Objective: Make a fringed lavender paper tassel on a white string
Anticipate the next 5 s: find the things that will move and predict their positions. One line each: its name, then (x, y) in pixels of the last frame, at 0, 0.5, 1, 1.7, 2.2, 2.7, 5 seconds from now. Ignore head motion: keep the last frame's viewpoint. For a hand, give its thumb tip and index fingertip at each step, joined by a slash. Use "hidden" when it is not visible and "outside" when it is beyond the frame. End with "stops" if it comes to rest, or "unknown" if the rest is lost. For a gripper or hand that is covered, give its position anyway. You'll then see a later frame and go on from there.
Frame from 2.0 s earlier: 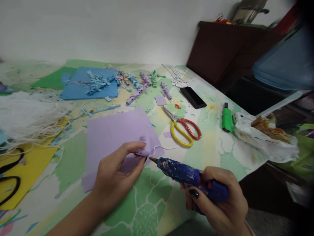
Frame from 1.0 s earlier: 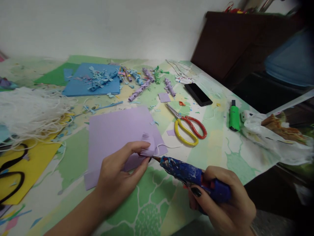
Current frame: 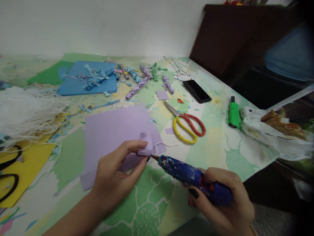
blue hot glue gun: (194, 178) (203, 179) (245, 152) (222, 144) (229, 154) stops
left hand: (142, 156)/(147, 147) (144, 157)/(146, 146) (144, 153)/(144, 142) (144, 153)/(143, 140) (146, 154)/(144, 143) (146, 155)/(147, 145) (145, 154)/(142, 139)
right hand: (194, 186)/(199, 182) (198, 187)/(209, 184) (235, 161)/(248, 154) (214, 162)/(213, 149) (156, 158)/(158, 164) (156, 157)/(157, 163) unknown

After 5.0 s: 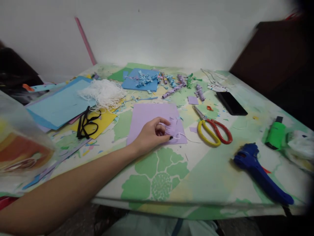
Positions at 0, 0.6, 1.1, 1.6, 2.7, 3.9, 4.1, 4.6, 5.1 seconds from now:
fringed lavender paper strip: (171, 129) (181, 137) (181, 142) (181, 144) (179, 142) stops
short white string: (187, 138) (193, 140) stops
left hand: (171, 136)/(171, 126) (181, 146)/(179, 136) (181, 152)/(179, 142) (184, 165)/(181, 154) (179, 160)/(178, 166) (178, 160)/(179, 165) (177, 159)/(179, 164) (177, 161)/(180, 163) (177, 161)/(178, 165)

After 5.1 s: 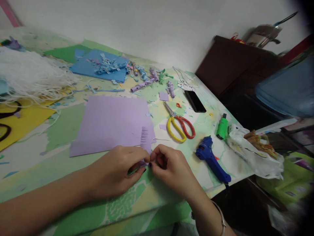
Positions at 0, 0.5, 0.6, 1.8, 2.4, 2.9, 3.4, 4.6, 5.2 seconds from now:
left hand: (142, 166)/(144, 170) (144, 168)/(147, 172) (144, 168)/(148, 171) (145, 163)/(144, 170) (145, 163)/(145, 165) (145, 162)/(145, 169) (147, 178)/(156, 172) (145, 164)/(150, 163) (147, 161)/(146, 164)
right hand: (157, 165)/(153, 164) (160, 167)/(155, 164) (159, 166)/(157, 165) (154, 162)/(152, 167) (157, 161)/(154, 163) (157, 161)/(155, 162) (156, 160)/(155, 159) (156, 165)/(155, 168) (155, 158)/(152, 162)

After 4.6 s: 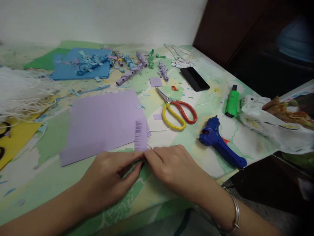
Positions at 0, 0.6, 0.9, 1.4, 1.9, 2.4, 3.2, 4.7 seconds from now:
blue hot glue gun: (219, 142) (219, 142) (219, 142) (219, 142) (219, 142) (219, 142) (226, 131) (229, 131)
fringed lavender paper strip: (141, 136) (142, 137) (141, 136) (142, 135) (142, 138) (142, 136) (141, 137) (108, 127)
short white string: (155, 132) (154, 131) (154, 132) (151, 132) (152, 134) (162, 156) (171, 158) (105, 115)
left hand: (138, 162)/(145, 160) (141, 158)/(142, 161) (140, 157)/(141, 159) (140, 153)/(139, 157) (144, 164)/(146, 164) (141, 162)/(143, 165) (132, 158)/(147, 163) (104, 124)/(111, 128)
right hand: (153, 160)/(152, 163) (151, 154)/(149, 158) (153, 155)/(149, 159) (154, 152)/(150, 150) (157, 151)/(150, 151) (180, 161)/(173, 165) (248, 141)/(238, 132) (104, 126)/(100, 116)

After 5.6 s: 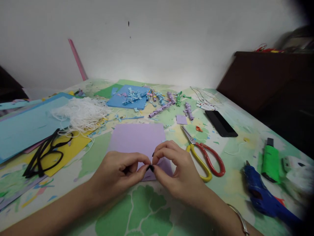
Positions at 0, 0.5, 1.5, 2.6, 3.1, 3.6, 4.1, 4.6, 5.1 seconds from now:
fringed lavender paper strip: (150, 172) (149, 171) (149, 180) (151, 197) (157, 191) (156, 184) (152, 178) (153, 177) (160, 169)
short white string: (149, 160) (150, 161) (152, 168) (148, 170) (136, 167) (151, 160) (150, 161) (149, 162) (148, 164)
left hand: (144, 164)/(150, 166) (144, 165)/(149, 168) (151, 159)/(154, 156) (141, 162)/(139, 158) (131, 149)/(133, 137) (146, 165)/(149, 167) (150, 165)/(149, 169) (146, 165)/(150, 171) (149, 169)/(149, 174)
right hand: (157, 166)/(154, 167) (157, 165)/(153, 167) (155, 175)/(154, 172) (158, 190)/(155, 185) (155, 181)/(154, 174) (151, 170)/(152, 166) (151, 168)/(151, 167) (152, 167)/(151, 167) (152, 169)/(150, 171)

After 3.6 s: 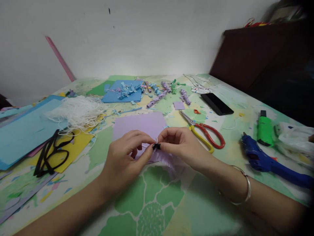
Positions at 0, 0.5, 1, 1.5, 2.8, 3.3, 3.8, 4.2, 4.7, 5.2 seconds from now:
fringed lavender paper strip: (164, 159) (160, 155) (161, 154) (166, 147) (160, 150) (159, 149) (160, 150) stops
left hand: (153, 145)/(156, 146) (156, 144)/(156, 148) (153, 145)/(157, 150) (156, 148)/(157, 152) (153, 145)/(156, 149) (153, 144)/(159, 147) (153, 144)/(155, 150) (153, 145)/(158, 149) (152, 145)/(157, 152) (153, 146)/(164, 146)
right hand: (158, 148)/(158, 145) (158, 146)/(158, 145) (159, 146)/(158, 146) (159, 148)/(157, 149) (161, 143)/(156, 144) (163, 142)/(158, 143) (160, 145)/(157, 145) (161, 143)/(158, 145) stops

